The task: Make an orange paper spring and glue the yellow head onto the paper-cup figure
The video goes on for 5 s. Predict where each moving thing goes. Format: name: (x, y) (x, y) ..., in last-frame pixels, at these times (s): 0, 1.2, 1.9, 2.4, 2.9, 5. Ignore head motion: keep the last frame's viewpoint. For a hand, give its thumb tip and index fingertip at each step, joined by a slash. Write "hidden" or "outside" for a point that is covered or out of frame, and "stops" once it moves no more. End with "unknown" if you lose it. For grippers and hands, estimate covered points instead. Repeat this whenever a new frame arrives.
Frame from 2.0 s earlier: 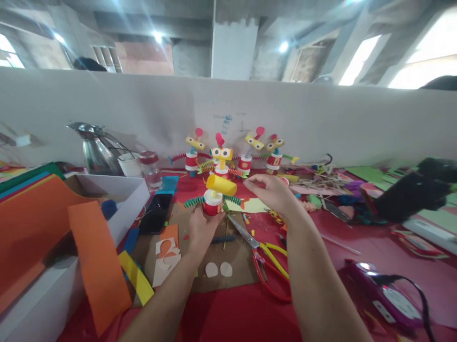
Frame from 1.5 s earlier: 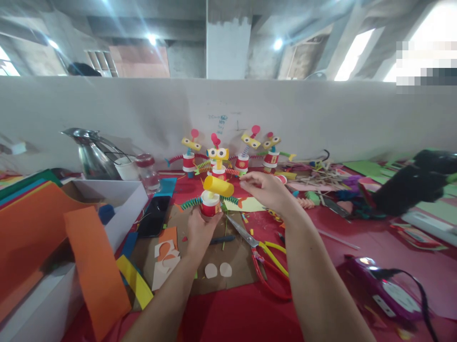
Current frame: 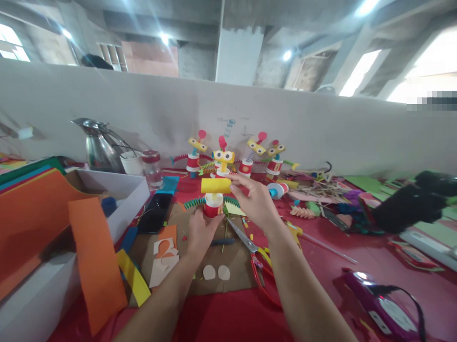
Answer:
paper-cup figure with blank yellow roll head and green spring arms: (214, 199) (213, 199) (212, 200) (213, 199) (203, 194) (204, 197)
left hand: (221, 214)/(211, 209) (221, 215)/(211, 210) (220, 214)/(210, 210) (220, 215)/(210, 210) (215, 209)/(204, 203) (213, 212)/(202, 207)
right hand: (233, 186)/(224, 175) (230, 187)/(220, 178) (226, 190)/(214, 181) (233, 188)/(220, 177) (252, 180)/(243, 174) (244, 217)/(237, 208)

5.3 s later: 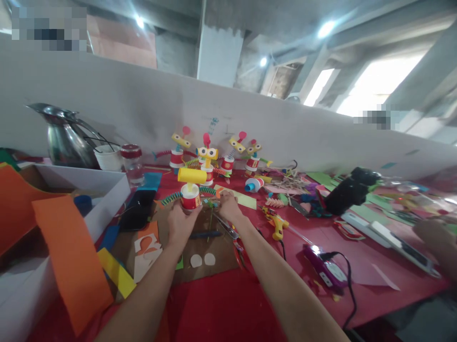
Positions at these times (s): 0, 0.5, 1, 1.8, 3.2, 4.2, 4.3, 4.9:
paper-cup figure with blank yellow roll head and green spring arms: (190, 191) (191, 191) (193, 193) (199, 194) (195, 196) stops
left hand: (199, 205)/(187, 201) (198, 206)/(188, 202) (201, 208)/(190, 201) (196, 212)/(198, 205) (190, 185)/(195, 171) (187, 185)/(191, 170) stops
right hand: (219, 205)/(216, 202) (223, 193)/(222, 191) (210, 205)/(213, 203) (213, 205)/(210, 199) (211, 201)/(211, 193) (204, 192)/(203, 176) (204, 192)/(202, 176) (205, 192)/(202, 181)

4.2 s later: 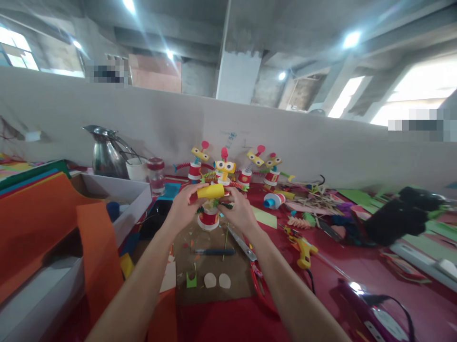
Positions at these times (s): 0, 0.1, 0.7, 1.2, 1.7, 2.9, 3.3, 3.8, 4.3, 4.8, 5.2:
left hand: (205, 198)/(210, 184) (205, 198)/(209, 183) (204, 198)/(206, 184) (204, 198)/(207, 184) (204, 198)/(206, 183) (207, 200)/(210, 179) (194, 197)/(199, 174) (192, 203)/(189, 206) (197, 223)/(199, 224) (175, 216)/(169, 205) (176, 215)/(169, 205)
right hand: (221, 206)/(221, 190) (221, 206)/(220, 190) (223, 206)/(219, 195) (221, 206)/(225, 194) (221, 205)/(223, 190) (226, 209)/(228, 194) (230, 208)/(234, 195) (252, 213)/(250, 213) (240, 227)/(237, 226) (231, 236)/(225, 234) (240, 230)/(234, 228)

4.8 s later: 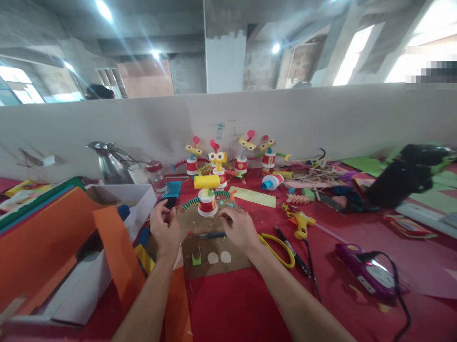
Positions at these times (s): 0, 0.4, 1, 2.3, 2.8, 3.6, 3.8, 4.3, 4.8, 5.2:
left hand: (173, 209)/(168, 201) (174, 208)/(167, 201) (176, 208)/(175, 204) (204, 188)/(204, 171) (197, 188)/(201, 175) (198, 189)/(202, 176) (198, 190)/(201, 175) (195, 192)/(203, 180) (205, 202)/(195, 176) (208, 201)/(197, 179)
right hand: (225, 219)/(220, 219) (233, 213)/(228, 212) (240, 208)/(236, 208) (216, 196)/(213, 189) (213, 195)/(212, 189) (231, 204)/(232, 203) (230, 210)/(230, 205) (210, 189)/(205, 175) (209, 192)/(202, 181) (210, 190)/(204, 182)

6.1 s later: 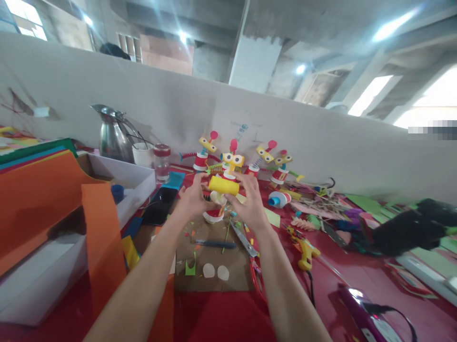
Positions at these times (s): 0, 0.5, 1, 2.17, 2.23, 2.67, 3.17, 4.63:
right hand: (227, 193)/(230, 177) (228, 198)/(240, 194) (224, 196)/(232, 192) (222, 195)/(219, 196) (221, 195)/(220, 197) (221, 195)/(219, 195) (226, 193)/(223, 194) (232, 191)/(233, 174)

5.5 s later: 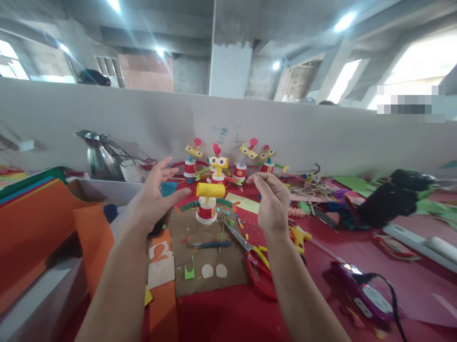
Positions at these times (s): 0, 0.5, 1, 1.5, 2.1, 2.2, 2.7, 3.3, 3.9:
right hand: (257, 176)/(250, 181) (230, 262)/(240, 288) (233, 286)/(248, 318) (225, 294)/(221, 274) (232, 287)/(228, 272) (232, 287)/(228, 273) (234, 287)/(229, 277) (235, 285)/(229, 278) (247, 257)/(239, 252)

